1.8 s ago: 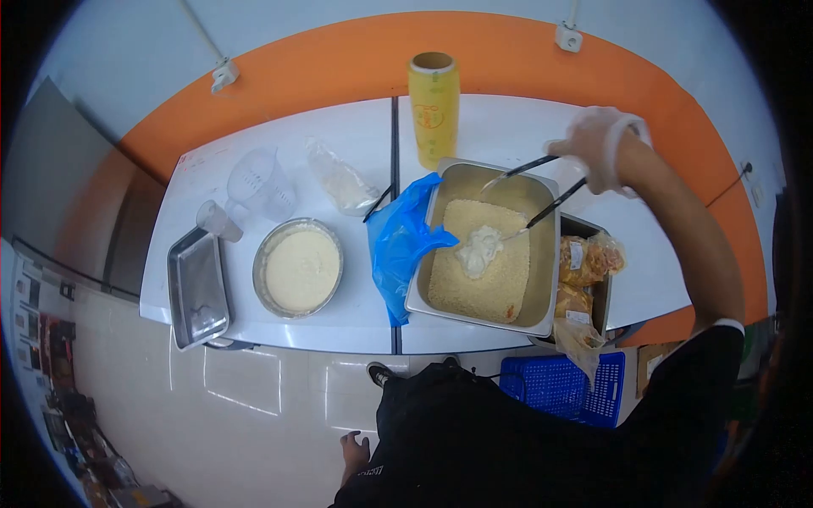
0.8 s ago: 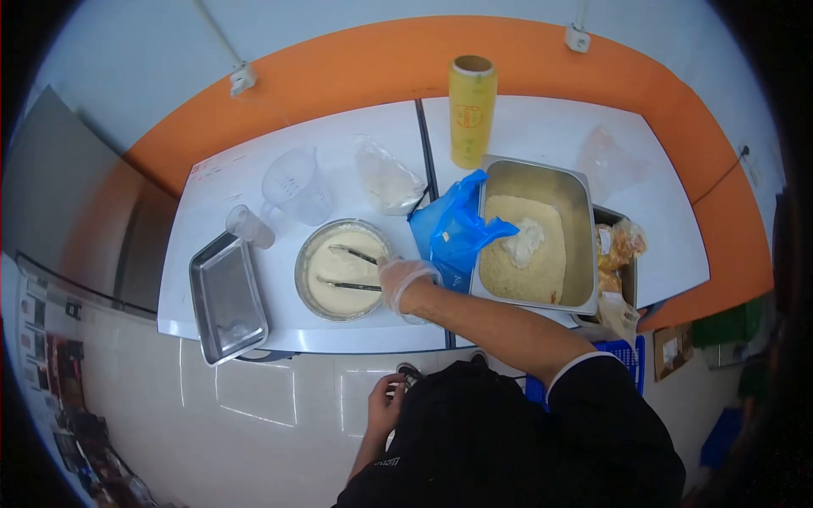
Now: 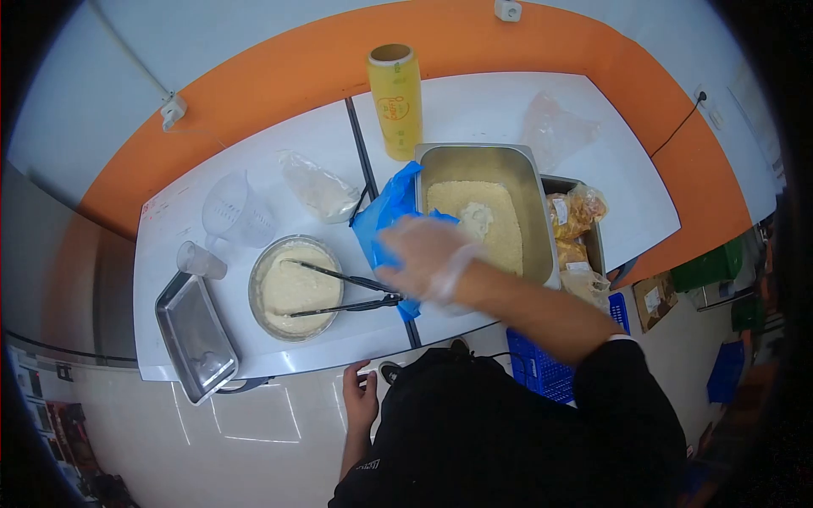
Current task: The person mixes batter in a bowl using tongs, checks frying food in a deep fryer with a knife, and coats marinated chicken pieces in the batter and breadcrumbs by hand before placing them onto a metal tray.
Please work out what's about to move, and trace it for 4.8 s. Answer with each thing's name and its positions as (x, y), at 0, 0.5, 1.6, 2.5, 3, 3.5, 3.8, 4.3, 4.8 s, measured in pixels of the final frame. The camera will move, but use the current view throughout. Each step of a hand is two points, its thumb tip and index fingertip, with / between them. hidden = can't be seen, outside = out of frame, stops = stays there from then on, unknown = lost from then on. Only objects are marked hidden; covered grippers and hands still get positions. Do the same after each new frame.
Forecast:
coated chicken piece: (475, 221) (475, 221) hidden hidden hidden hidden hidden (460, 204) hidden
left hand: (373, 374)/(367, 363) (374, 371)/(364, 363) (374, 412)/(367, 407) (400, 442)/(393, 439) (401, 446)/(395, 446) (402, 444)/(397, 443) (396, 441)/(390, 439) stops
right hand: (388, 274)/(395, 244) (481, 276)/(482, 251) (462, 203)/(466, 181) (449, 245)/(442, 214) (435, 218)/(431, 203) (471, 248)/(466, 227) (472, 267)/(472, 242) (474, 225)/(459, 197) (467, 259)/(453, 235)

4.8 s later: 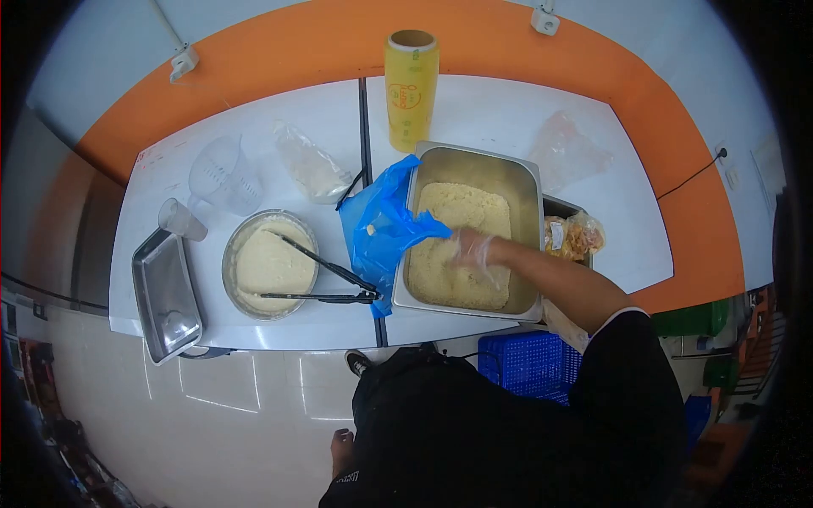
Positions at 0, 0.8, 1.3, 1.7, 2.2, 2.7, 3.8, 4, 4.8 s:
right hand: (451, 266)/(441, 238) (446, 219)/(450, 194) (448, 211)/(460, 196) (440, 226)/(442, 197) (434, 235)/(443, 212) (469, 214)/(471, 206) (488, 202)/(482, 182) (496, 202)/(486, 182) (484, 179)/(473, 177)

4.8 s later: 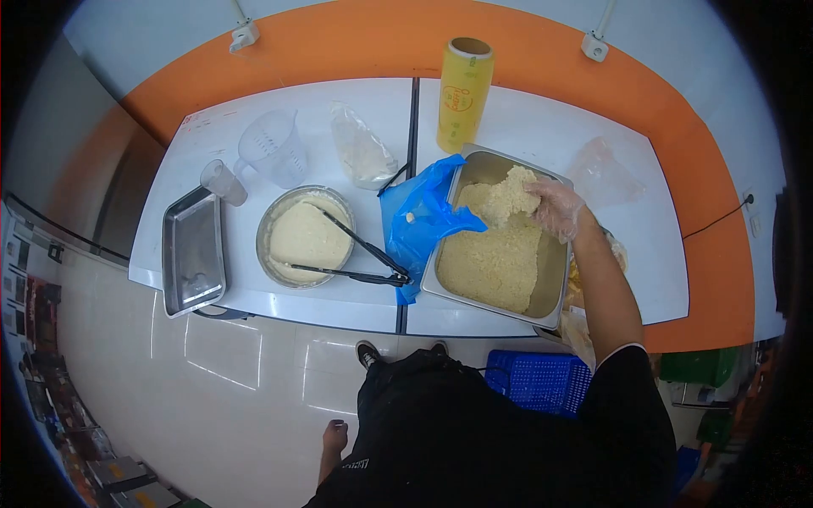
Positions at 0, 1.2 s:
coated chicken piece: (509, 197) (177, 278)
left hand: (345, 424)/(341, 422) (266, 431)/(267, 431)
right hand: (524, 184)/(513, 182) (174, 273)/(179, 268)

